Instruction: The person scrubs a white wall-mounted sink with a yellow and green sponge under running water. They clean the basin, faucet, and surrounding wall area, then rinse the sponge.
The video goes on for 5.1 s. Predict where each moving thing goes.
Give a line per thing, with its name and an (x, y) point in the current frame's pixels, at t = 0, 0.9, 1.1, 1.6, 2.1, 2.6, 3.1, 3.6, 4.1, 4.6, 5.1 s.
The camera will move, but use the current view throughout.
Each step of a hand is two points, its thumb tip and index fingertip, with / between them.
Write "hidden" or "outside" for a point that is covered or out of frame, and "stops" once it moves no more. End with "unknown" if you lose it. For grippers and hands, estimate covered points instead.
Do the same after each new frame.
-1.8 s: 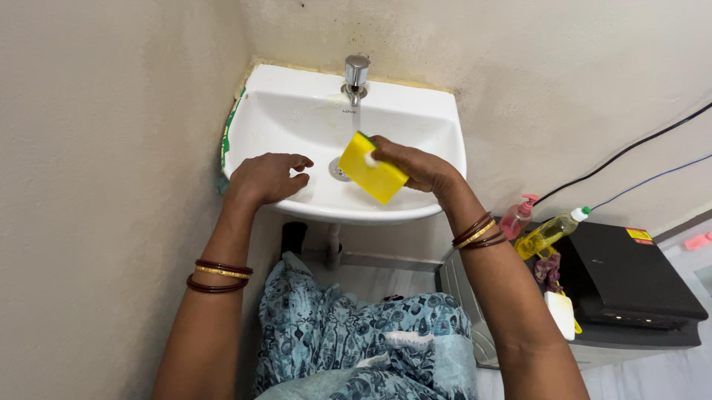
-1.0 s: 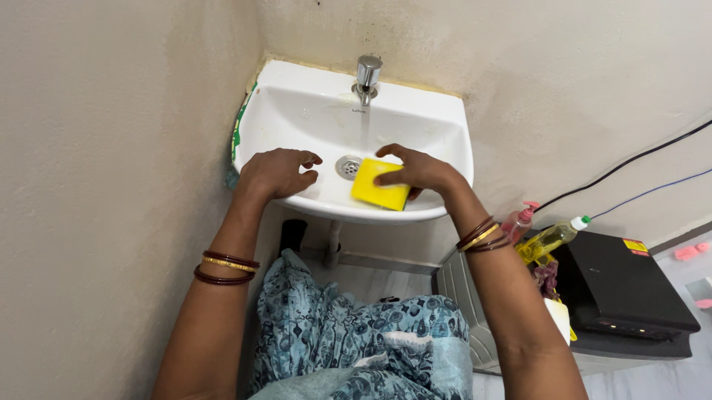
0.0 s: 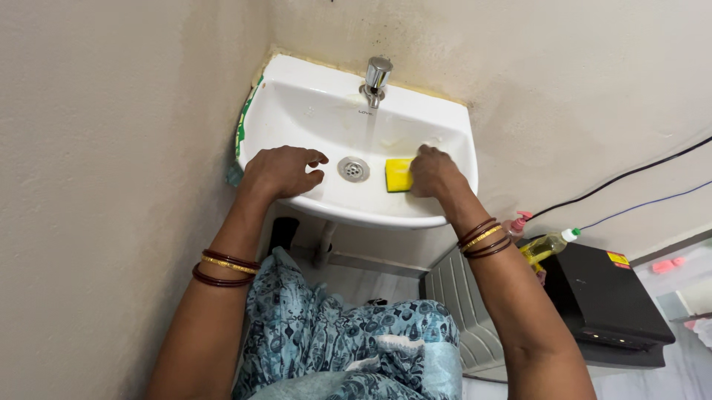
yellow and green sponge: (407, 176) (397, 178) (395, 192) (405, 174) (407, 179) (410, 129) (401, 138) (377, 130) (353, 117) (369, 127) (411, 137)
right hand: (419, 185)/(420, 177) (405, 186)/(392, 165) (388, 198)/(387, 186) (408, 191)/(403, 169) (417, 191)/(404, 171) (413, 151)/(401, 134) (415, 182)/(395, 135) (389, 167)/(364, 131) (367, 158)/(341, 121) (371, 159)/(361, 148) (416, 162)/(416, 156)

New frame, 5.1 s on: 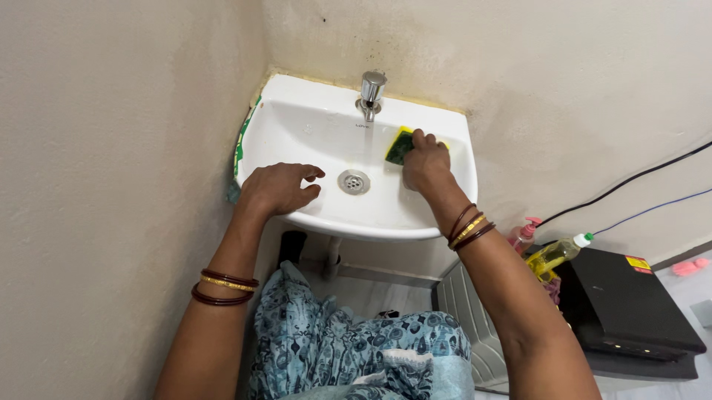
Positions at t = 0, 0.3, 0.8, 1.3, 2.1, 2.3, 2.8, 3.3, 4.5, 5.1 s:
yellow and green sponge: (411, 148) (413, 149) (389, 160) (384, 158) (385, 155) (370, 155) (335, 164) (359, 154) (409, 152) (442, 150)
right hand: (416, 173)/(416, 166) (414, 180)/(409, 157) (395, 189)/(372, 164) (387, 186)/(366, 163) (395, 185)/(384, 164) (385, 187)/(369, 161) (372, 201)/(337, 180) (371, 166)/(359, 154) (401, 145)/(404, 143) (424, 181)/(417, 140)

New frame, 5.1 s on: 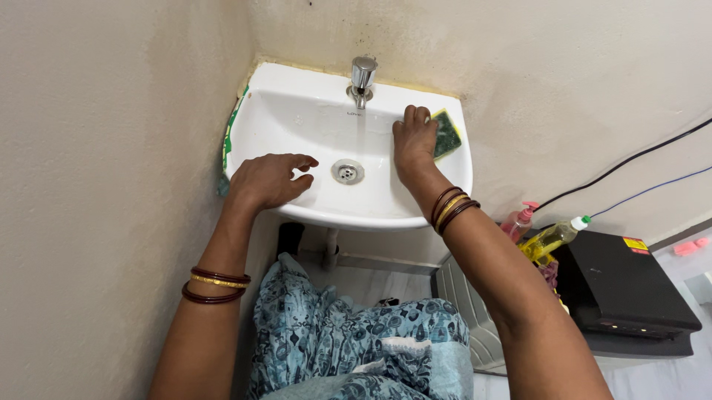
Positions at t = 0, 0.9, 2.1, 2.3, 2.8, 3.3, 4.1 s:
yellow and green sponge: (439, 134) (385, 189) (448, 144) (411, 169) (368, 179) (417, 163) (431, 147)
right hand: (422, 167)/(414, 125) (386, 200)/(389, 178) (420, 172)/(428, 145) (397, 170)/(406, 167) (380, 179)/(372, 175) (405, 167)/(409, 162) (416, 155)/(418, 145)

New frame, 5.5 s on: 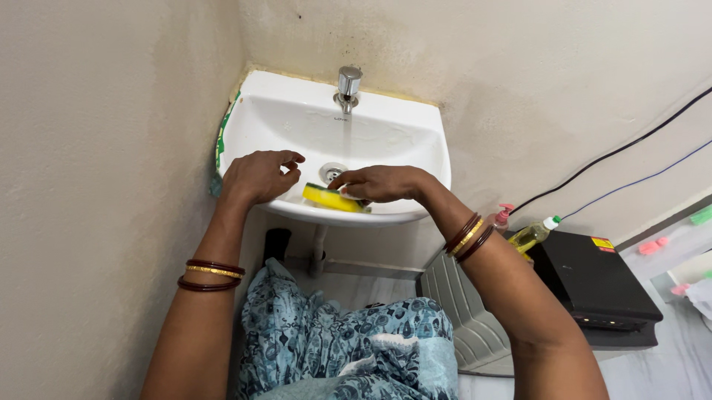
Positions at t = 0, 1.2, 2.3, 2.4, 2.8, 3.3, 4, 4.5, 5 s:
yellow and green sponge: (334, 199) (337, 197) (356, 203) (364, 198) (380, 192) (361, 203) (374, 207) (293, 197) (269, 187)
left hand: (294, 175)/(299, 161) (299, 172)/(301, 158) (295, 171)/(297, 157) (296, 171)/(298, 159) (297, 169)/(300, 156) (309, 178)/(304, 161) (385, 203)/(376, 202) (304, 190)/(293, 190) (276, 182)/(270, 184)
right hand: (343, 192)/(333, 188) (432, 156)/(416, 174) (359, 203)/(359, 196) (369, 202)/(370, 194) (372, 189)/(384, 187) (379, 162)/(374, 163) (400, 172)/(392, 165) (394, 175)/(390, 170) (387, 175)/(389, 172)

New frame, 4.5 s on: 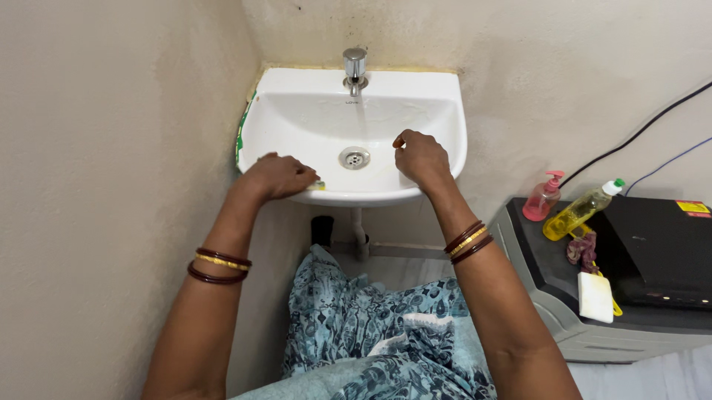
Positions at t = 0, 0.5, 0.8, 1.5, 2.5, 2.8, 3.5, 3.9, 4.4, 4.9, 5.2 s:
yellow and green sponge: (305, 183) (280, 176) (272, 164) (254, 140) (298, 141) (327, 159) (299, 147) (301, 142) (372, 153) (366, 154) (364, 154)
left hand: (313, 176)/(307, 176) (285, 170)/(282, 172) (278, 178)/(277, 162) (280, 154)/(277, 154) (288, 155)/(290, 149) (314, 175)/(324, 165) (292, 162)/(295, 157) (294, 146)/(294, 144) (342, 164)/(370, 153) (283, 154)/(294, 135) (285, 150)/(296, 136)
right hand: (401, 152)/(399, 148) (394, 153)/(397, 149) (393, 155)/(396, 151) (389, 159)/(392, 154) (385, 166)/(389, 158) (385, 166)/(389, 159) (386, 166)/(389, 158) (385, 167)/(388, 160) (392, 147)/(391, 139) (384, 175)/(377, 155) (386, 182)/(372, 151)

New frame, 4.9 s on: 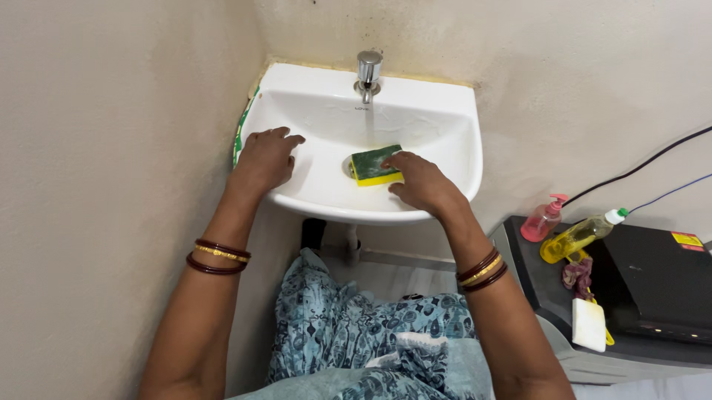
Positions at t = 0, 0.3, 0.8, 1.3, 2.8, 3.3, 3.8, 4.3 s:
yellow and green sponge: (377, 166) (374, 164) (374, 163) (386, 164) (365, 191) (380, 180) (418, 78) (400, 89)
left hand: (289, 159)/(302, 139) (292, 156)/(304, 141) (283, 149)/(293, 120) (286, 152)/(298, 134) (292, 162)/(297, 143) (318, 105)/(331, 85) (327, 68)/(337, 62) (336, 76)/(339, 57)
right hand: (395, 189)/(388, 167) (395, 196)/(382, 161) (396, 185)/(383, 161) (399, 177)/(385, 151) (372, 206)/(370, 182) (385, 198)/(380, 166) (421, 103)/(430, 48) (406, 120)/(420, 81)

